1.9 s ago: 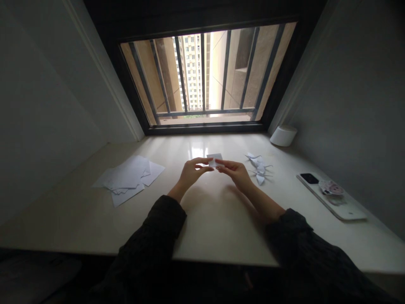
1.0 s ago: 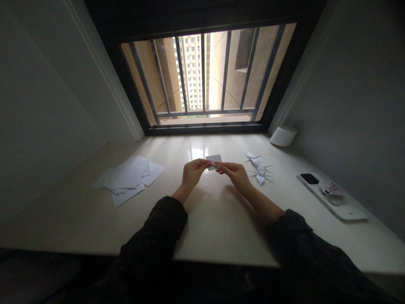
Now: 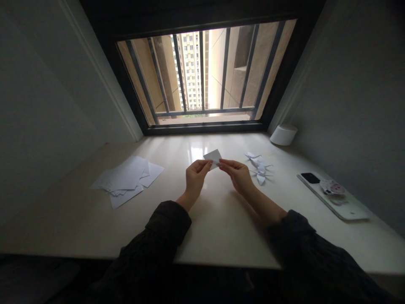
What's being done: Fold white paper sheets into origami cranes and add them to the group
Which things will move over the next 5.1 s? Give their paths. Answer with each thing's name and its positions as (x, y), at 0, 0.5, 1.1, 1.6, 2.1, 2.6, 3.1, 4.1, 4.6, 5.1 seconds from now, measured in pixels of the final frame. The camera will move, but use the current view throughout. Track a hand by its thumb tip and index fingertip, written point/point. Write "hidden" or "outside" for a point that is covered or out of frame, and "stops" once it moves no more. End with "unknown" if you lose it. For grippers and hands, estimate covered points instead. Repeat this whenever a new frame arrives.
small folded white paper: (213, 158) (213, 158) (212, 158) (212, 159) (213, 159) (213, 158) (212, 161) (213, 160) (210, 161) (213, 168)
left hand: (212, 163)/(211, 163) (212, 163)/(209, 165) (210, 162)/(207, 164) (210, 163)/(208, 165) (210, 161)/(202, 160) (215, 166)/(204, 157) (214, 164)/(210, 161) (210, 161)/(206, 155) (205, 161)/(204, 157) (212, 165)/(209, 157)

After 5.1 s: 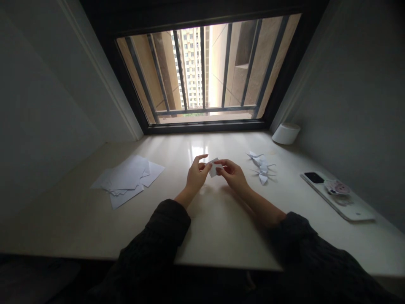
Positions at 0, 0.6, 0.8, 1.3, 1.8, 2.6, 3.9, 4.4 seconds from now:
small folded white paper: (213, 167) (215, 158) (215, 158) (214, 159) (214, 161) (213, 162) (217, 160) (218, 159)
right hand: (216, 169)/(215, 164) (216, 168)/(217, 156) (217, 169)/(217, 156) (217, 170)/(217, 157) (215, 171)/(216, 158) (217, 170)/(216, 159) (219, 165)/(219, 160) (221, 163)/(221, 163)

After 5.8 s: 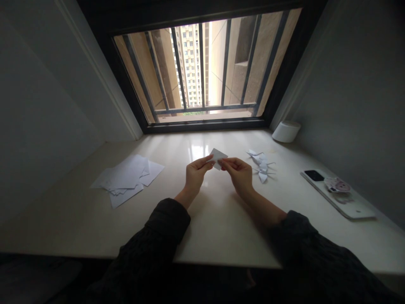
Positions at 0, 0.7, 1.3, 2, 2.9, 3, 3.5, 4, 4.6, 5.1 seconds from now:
left hand: (215, 163)/(212, 156) (216, 164)/(205, 157) (217, 166)/(210, 162) (215, 166)/(210, 162) (215, 165)/(215, 168) (215, 165)/(214, 168) (213, 165)/(213, 164) (214, 165)/(212, 158) stops
right hand: (221, 162)/(222, 160) (220, 164)/(232, 162) (219, 168)/(226, 157) (222, 162)/(220, 158) (221, 162)/(219, 169) (221, 162)/(218, 169) (219, 164)/(217, 158) (218, 165)/(217, 161) (218, 165)/(219, 162) (220, 162)/(221, 162)

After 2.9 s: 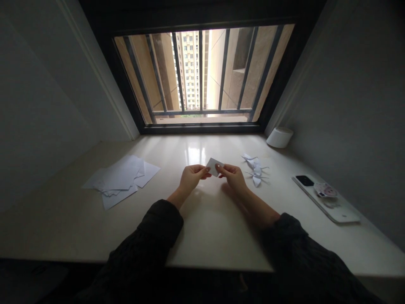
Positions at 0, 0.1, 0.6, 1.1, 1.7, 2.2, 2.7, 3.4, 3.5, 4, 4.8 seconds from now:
small folded white paper: (214, 166) (214, 166) (214, 166) (213, 159) (213, 159) (213, 158) (214, 158) (214, 158) (213, 158) (213, 159) (212, 161)
left hand: (212, 168)/(212, 171) (211, 168)/(210, 171) (209, 168)/(210, 167) (211, 167)/(209, 160) (209, 166)/(208, 163) (209, 166)/(207, 160) (210, 165)/(208, 161) (209, 166)/(206, 160) (210, 166)/(206, 160) (209, 165)/(203, 162) (211, 166)/(207, 164)
right hand: (217, 165)/(215, 172) (217, 165)/(214, 172) (215, 167)/(214, 161) (215, 168)/(214, 164) (215, 168)/(216, 165) (216, 165)/(217, 165) (215, 166)/(218, 166) (215, 166)/(218, 166) (216, 166)/(218, 165) (217, 165)/(223, 165) (215, 167)/(222, 163)

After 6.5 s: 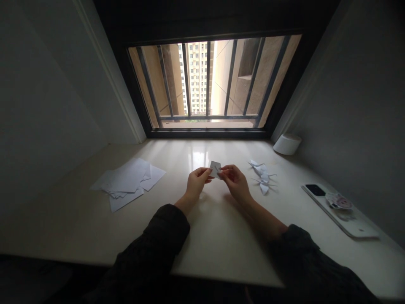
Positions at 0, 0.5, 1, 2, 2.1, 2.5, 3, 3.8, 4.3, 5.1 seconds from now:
left hand: (212, 169)/(212, 171) (215, 176)/(217, 162) (217, 175)/(215, 162) (215, 170)/(213, 170) (215, 170)/(212, 171) (214, 170)/(211, 171) (213, 169)/(210, 171) (214, 171)/(210, 172) (213, 169)/(204, 170) (215, 171)/(216, 173)

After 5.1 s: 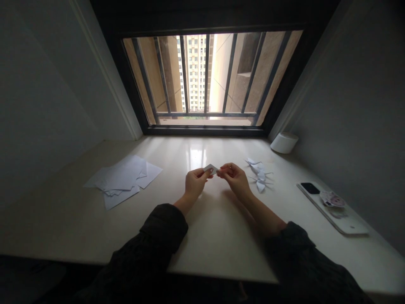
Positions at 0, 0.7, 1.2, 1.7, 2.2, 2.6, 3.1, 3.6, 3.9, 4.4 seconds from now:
right hand: (218, 172)/(222, 170) (217, 173)/(215, 168) (218, 172)/(215, 169) (218, 170)/(217, 165) (216, 174)/(215, 169) (217, 173)/(216, 168) (216, 173)/(214, 172) (216, 173)/(213, 172) (218, 172)/(215, 169) (219, 171)/(217, 168)

